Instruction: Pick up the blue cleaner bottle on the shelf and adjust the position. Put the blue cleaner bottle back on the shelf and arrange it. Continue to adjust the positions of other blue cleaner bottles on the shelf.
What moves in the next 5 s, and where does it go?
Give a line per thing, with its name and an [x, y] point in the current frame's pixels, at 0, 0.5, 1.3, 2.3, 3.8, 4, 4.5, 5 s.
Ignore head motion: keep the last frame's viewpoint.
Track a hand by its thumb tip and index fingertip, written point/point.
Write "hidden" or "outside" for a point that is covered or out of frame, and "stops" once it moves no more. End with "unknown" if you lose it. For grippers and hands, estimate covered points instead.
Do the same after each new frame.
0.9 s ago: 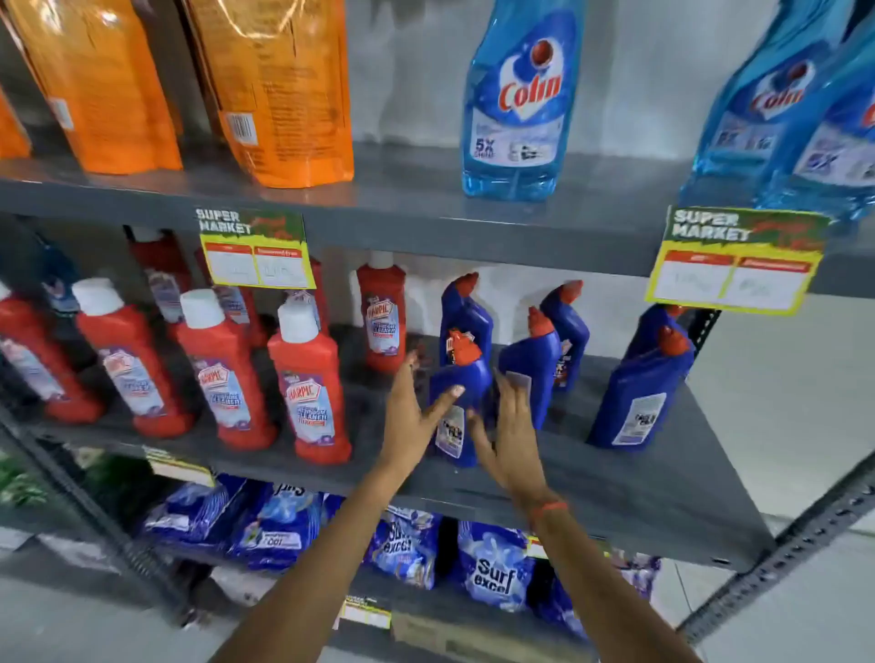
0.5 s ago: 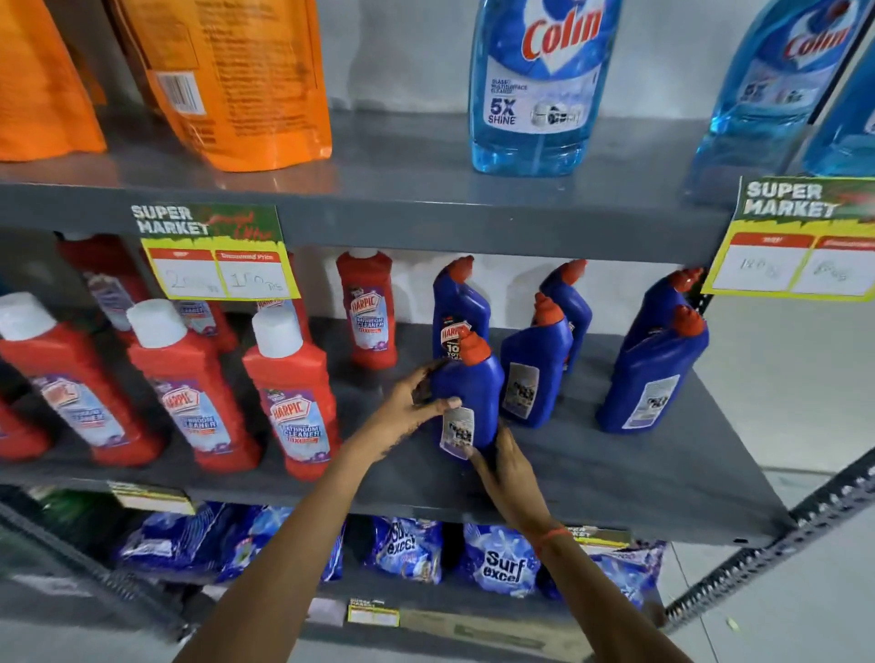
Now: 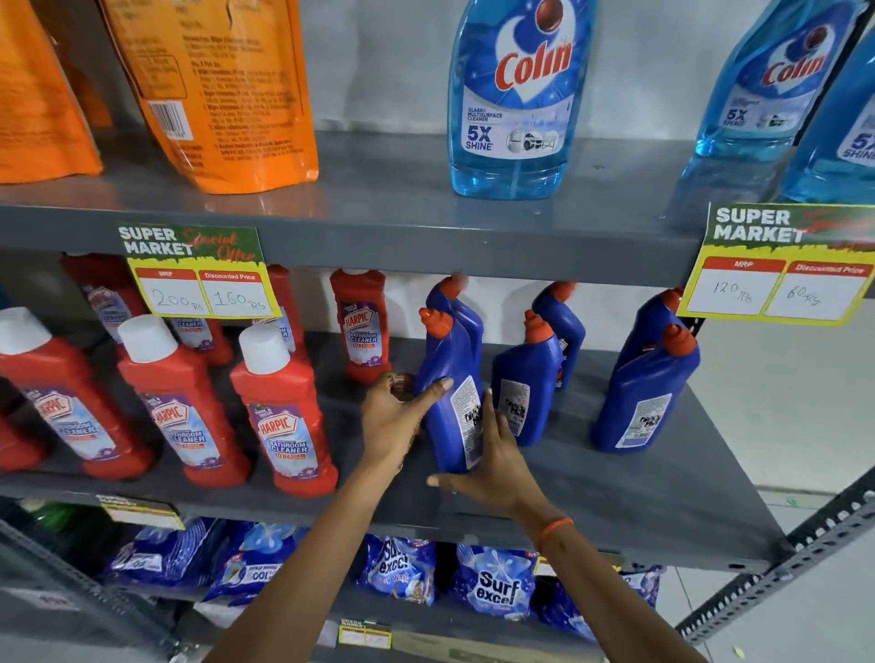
blue Harpic bottle with orange cap: [525, 381] [525, 381] [525, 381] [552, 389] [575, 393] stops
blue Harpic bottle with orange cap: [645, 394] [645, 394] [645, 394] [645, 394] [645, 394] [657, 387] [665, 385] [683, 405]
left hand: [450, 383]/[427, 388] [433, 389]/[437, 375] [441, 399]/[413, 366] [568, 373]/[543, 363] [644, 377]/[580, 327] [668, 384]/[640, 340] [694, 376]/[653, 364] [695, 377]/[682, 366]
right hand: [431, 478]/[486, 391] [454, 457]/[449, 429] [476, 440]/[473, 406] [558, 427]/[563, 397] [628, 430]/[656, 402] [613, 433]/[669, 406] [621, 421]/[688, 391] [691, 425]/[704, 390]

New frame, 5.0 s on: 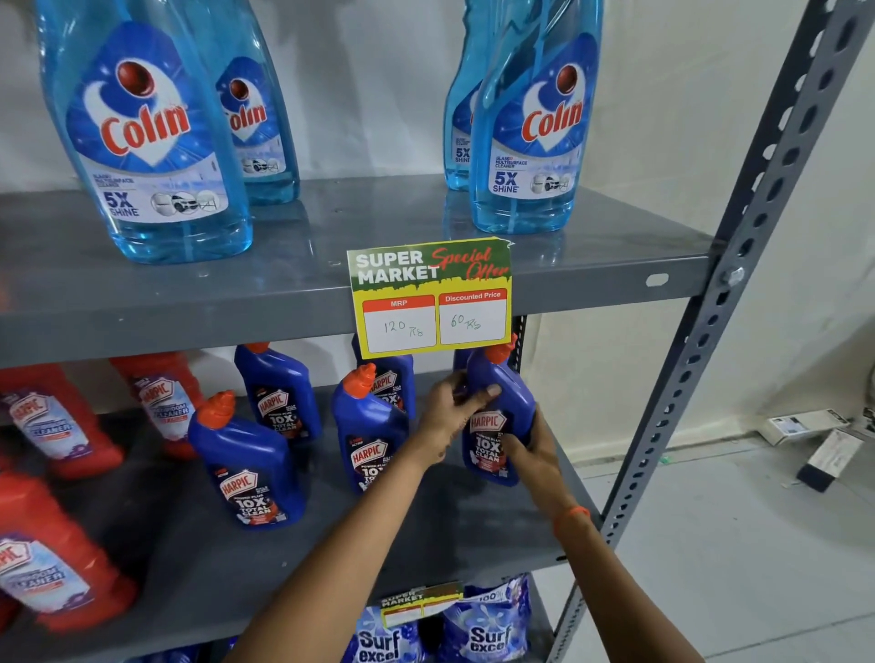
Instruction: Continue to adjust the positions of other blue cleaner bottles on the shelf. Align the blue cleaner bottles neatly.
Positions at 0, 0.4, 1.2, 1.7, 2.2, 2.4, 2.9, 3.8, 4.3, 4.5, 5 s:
blue Harpic bottle with orange cap: [246, 465] [246, 465] [246, 465] [246, 465] [246, 465] [246, 465] [246, 465] [246, 465] [252, 458] [256, 472] [252, 506]
blue Harpic bottle with orange cap: [369, 432] [369, 432] [369, 432] [369, 432] [369, 432] [372, 435] [394, 470] [385, 499] stops
blue Harpic bottle with orange cap: [496, 416] [498, 411] [524, 460] [528, 464] [528, 472] stops
left hand: [494, 389]/[486, 379] [502, 412]/[479, 395] [514, 521]/[495, 492] [521, 528]/[500, 493] [387, 441]/[336, 412] [373, 459]/[349, 437] [390, 511]/[376, 493] [328, 487]/[279, 444] [247, 500]/[244, 480] [242, 520]/[241, 498] [234, 564]/[234, 540]
right hand: [503, 434]/[511, 398] [519, 436]/[515, 399] [559, 517]/[549, 479] [540, 501]/[548, 478] [434, 465]/[442, 411] [394, 462]/[400, 437] [429, 493]/[417, 483] [357, 482]/[388, 426] [259, 507]/[286, 458] [264, 518]/[287, 482] [259, 557]/[278, 522]

